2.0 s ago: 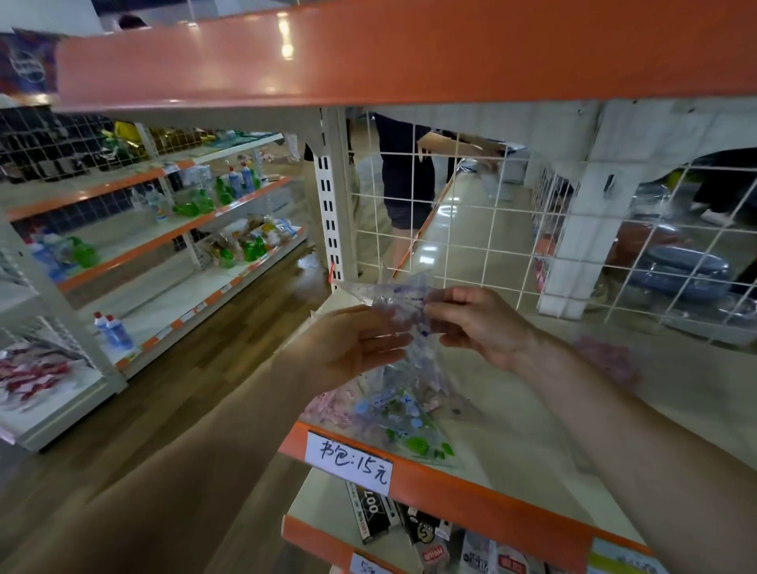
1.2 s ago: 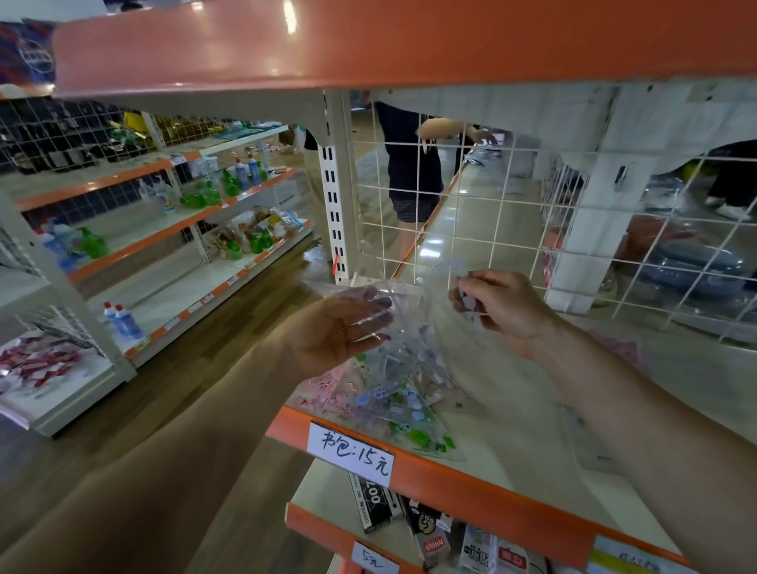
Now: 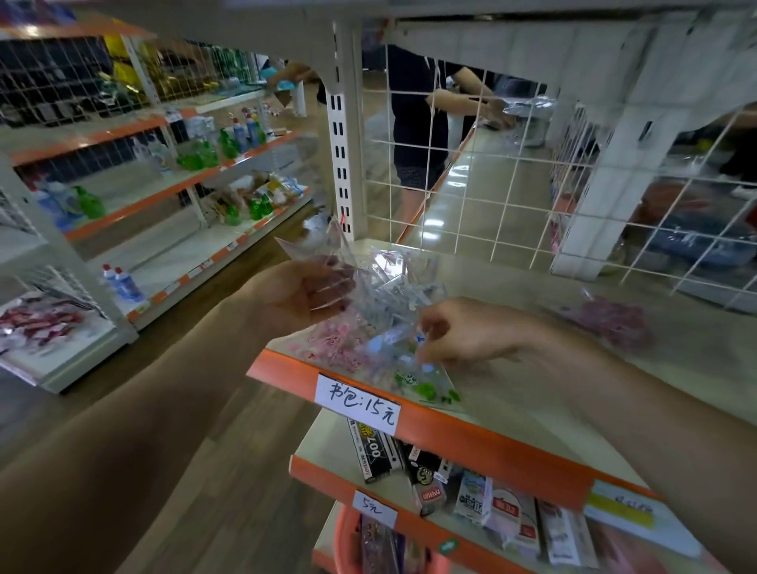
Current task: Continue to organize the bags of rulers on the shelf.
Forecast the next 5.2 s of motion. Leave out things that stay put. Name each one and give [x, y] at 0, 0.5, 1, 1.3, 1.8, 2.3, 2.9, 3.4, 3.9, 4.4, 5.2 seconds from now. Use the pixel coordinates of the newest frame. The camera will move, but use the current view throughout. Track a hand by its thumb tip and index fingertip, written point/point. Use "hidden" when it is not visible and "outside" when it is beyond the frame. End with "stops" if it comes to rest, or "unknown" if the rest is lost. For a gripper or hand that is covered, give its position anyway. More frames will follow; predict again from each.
bunch of purple ruler bags: [324, 263] [472, 249] [622, 343] [606, 415] stops
bunch of blue ruler bags: hidden hidden hidden hidden hidden [398, 320] [398, 320] [403, 305] [329, 259] [340, 272] [325, 281]
blue patterned ruler bag: hidden hidden hidden hidden hidden hidden hidden hidden [395, 315] [418, 244] hidden
left hand: [340, 273]/[342, 264] [475, 259]/[482, 251] [579, 314]/[588, 316] [562, 337]/[573, 341] [551, 336]/[562, 337] [381, 298]/[382, 284] [383, 334]/[373, 324] [378, 303]/[371, 286] [346, 264]/[354, 265] [352, 281]/[362, 273] [332, 270]/[342, 266]
right hand: [411, 357]/[420, 348] [499, 263]/[502, 243] [682, 363]/[656, 342] [672, 391]/[640, 370] [648, 361]/[600, 351] [446, 323]/[463, 325] [415, 330]/[428, 315] [431, 311]/[436, 306] [405, 333]/[435, 321] [440, 253]/[441, 272] [402, 288]/[427, 289]

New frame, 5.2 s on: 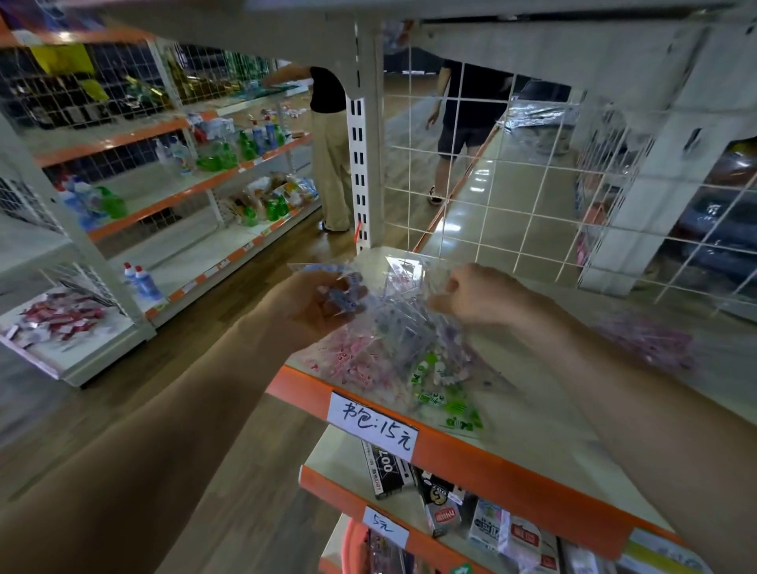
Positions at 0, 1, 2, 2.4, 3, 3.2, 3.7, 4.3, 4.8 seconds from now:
bunch of blue ruler bags: [339, 290] [395, 287] [313, 271] [271, 289] [336, 269] [360, 278] [416, 289] [296, 286] [307, 301]
clear bag with blue set square: hidden hidden hidden [351, 302] [401, 277] [422, 276] [437, 281] hidden hidden
left hand: [348, 282]/[359, 278] [396, 269]/[408, 273] [319, 252]/[330, 252] [267, 271]/[282, 274] [348, 260]/[355, 258] [370, 267]/[386, 265] [426, 266]/[442, 264] [290, 267]/[302, 259] [309, 280]/[313, 290]
right hand: [421, 302]/[447, 304] [414, 271]/[411, 280] [359, 265]/[354, 275] [349, 312]/[371, 301] [428, 260]/[424, 259] [467, 255]/[456, 250] [472, 254]/[442, 259] [455, 322]/[431, 333] [393, 344]/[420, 305]

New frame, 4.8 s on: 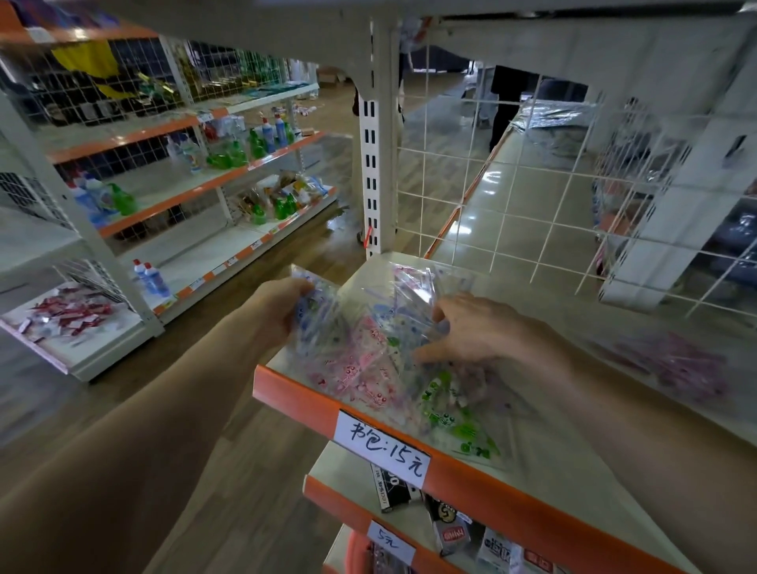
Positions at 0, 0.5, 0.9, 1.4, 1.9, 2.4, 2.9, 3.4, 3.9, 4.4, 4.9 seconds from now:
bunch of blue ruler bags: [315, 310] [292, 291] [283, 301] [383, 284] [448, 286] [420, 291] [531, 296] [530, 311] stops
pink patterned ruler bag: [364, 361] [364, 361] [356, 354] [464, 315] [677, 363] [682, 368] stops
left hand: [317, 288]/[321, 299] [293, 271]/[298, 273] [280, 279]/[294, 283] [379, 275]/[392, 261] [444, 274]/[454, 272] [409, 283]/[408, 281] [407, 284]/[415, 285] [397, 296]/[405, 295] [377, 359]/[360, 336] [388, 392]/[357, 363] [387, 382]/[358, 355]
right hand: [404, 359]/[433, 317] [340, 384]/[361, 352] [368, 362]/[358, 324] [488, 296]/[482, 301] [714, 336]/[716, 351] [429, 304]/[451, 291] [543, 309]/[544, 308] [503, 335]/[524, 346] [451, 359]/[473, 363] [424, 385]/[451, 359] [426, 377]/[443, 342]

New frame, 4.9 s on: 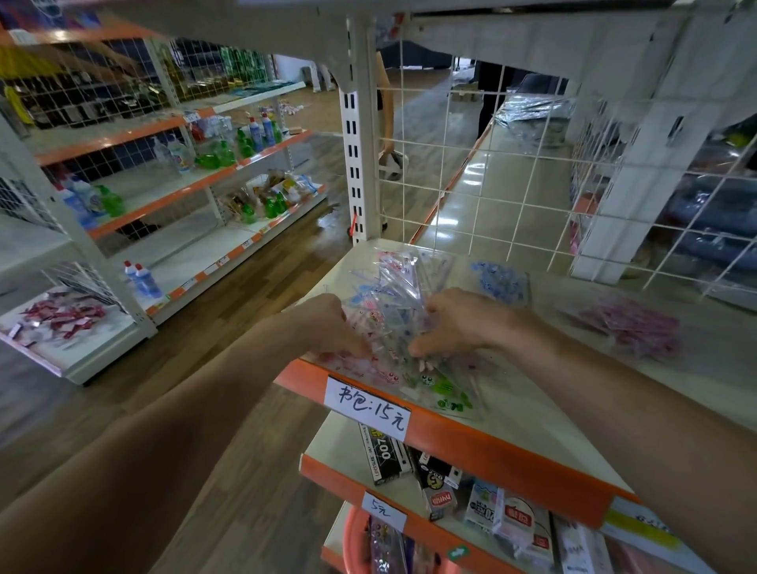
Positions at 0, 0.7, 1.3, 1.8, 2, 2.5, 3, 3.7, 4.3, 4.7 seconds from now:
bunch of pink ruler bags: [361, 349] [363, 358] [337, 324] [280, 290] [268, 289] [261, 287] [312, 281] [289, 271] [278, 277] [283, 276]
clear bag with pink set square: hidden hidden [355, 356] [355, 356] [343, 348] [353, 325] [352, 305] hidden hidden hidden
left hand: [372, 352]/[345, 331] [395, 358]/[360, 339] [328, 318]/[337, 305] [287, 298]/[288, 294] [271, 298]/[279, 296] [261, 287]/[272, 290] [312, 275]/[323, 280] [290, 284]/[300, 286] [276, 283]/[287, 287] [285, 285]/[293, 289]
right hand: [407, 345]/[424, 315] [395, 368]/[420, 330] [412, 337]/[414, 303] [354, 377]/[340, 343] [346, 369]/[339, 345] [349, 313]/[338, 307] [348, 278]/[355, 281] [357, 362]/[364, 335] [339, 363]/[365, 341] [338, 359]/[353, 333]

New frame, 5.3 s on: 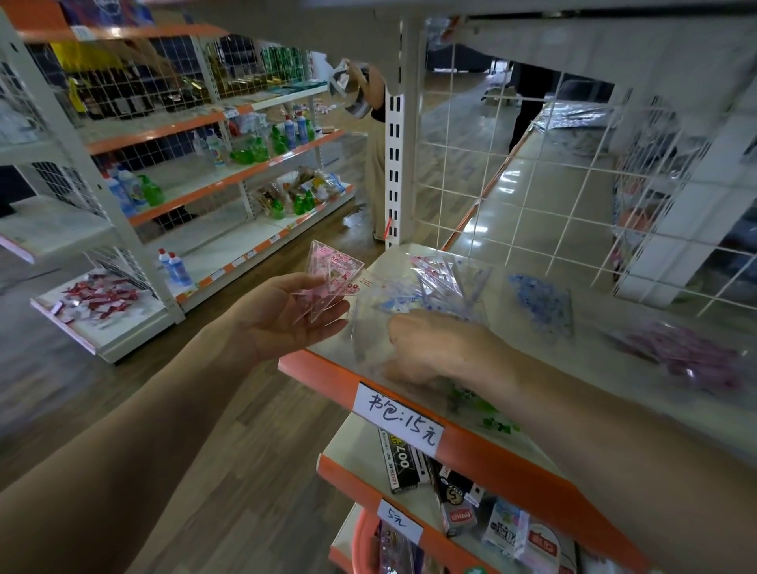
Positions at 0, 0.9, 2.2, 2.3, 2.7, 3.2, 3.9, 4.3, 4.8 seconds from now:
bunch of pink ruler bags: [330, 277] [335, 279] [344, 272] [354, 272] [457, 262] [654, 292] [695, 354] stops
left hand: [328, 285]/[338, 290] [334, 289]/[342, 295] [347, 285]/[355, 286] [359, 287]/[362, 282] [467, 273]/[466, 270] [656, 293]/[655, 294] [619, 281]/[625, 286] [417, 232]/[420, 234] [384, 243]/[390, 247]
right hand: [380, 368]/[396, 367] [407, 341]/[383, 328] [369, 354]/[367, 342] [387, 327]/[387, 302] [531, 236]/[518, 242] [685, 303]/[678, 310] [737, 344]/outside [496, 270]/[495, 266] [424, 273]/[444, 270]

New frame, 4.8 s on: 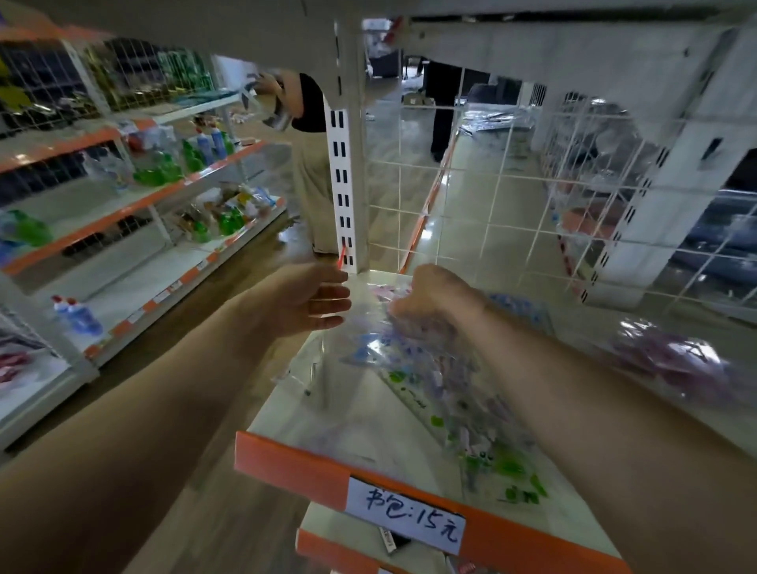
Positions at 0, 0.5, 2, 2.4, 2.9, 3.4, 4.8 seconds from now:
pink patterned ruler bag: [396, 302] [406, 300] [669, 369] [685, 361] stops
clear bag with purple set square: hidden hidden [603, 497] [603, 497] [548, 451] [548, 443] [408, 318]
left hand: [345, 280]/[351, 284] [359, 285]/[362, 286] [398, 338]/[404, 338] [375, 388]/[371, 381] [454, 425]/[408, 443] [426, 424]/[393, 448] [374, 310]/[379, 310]
right hand: [393, 307]/[412, 298] [417, 288]/[420, 285] [666, 342]/[680, 367] [472, 454]/[494, 421] [496, 389]/[498, 398] [499, 385]/[498, 389] [408, 334]/[428, 312]

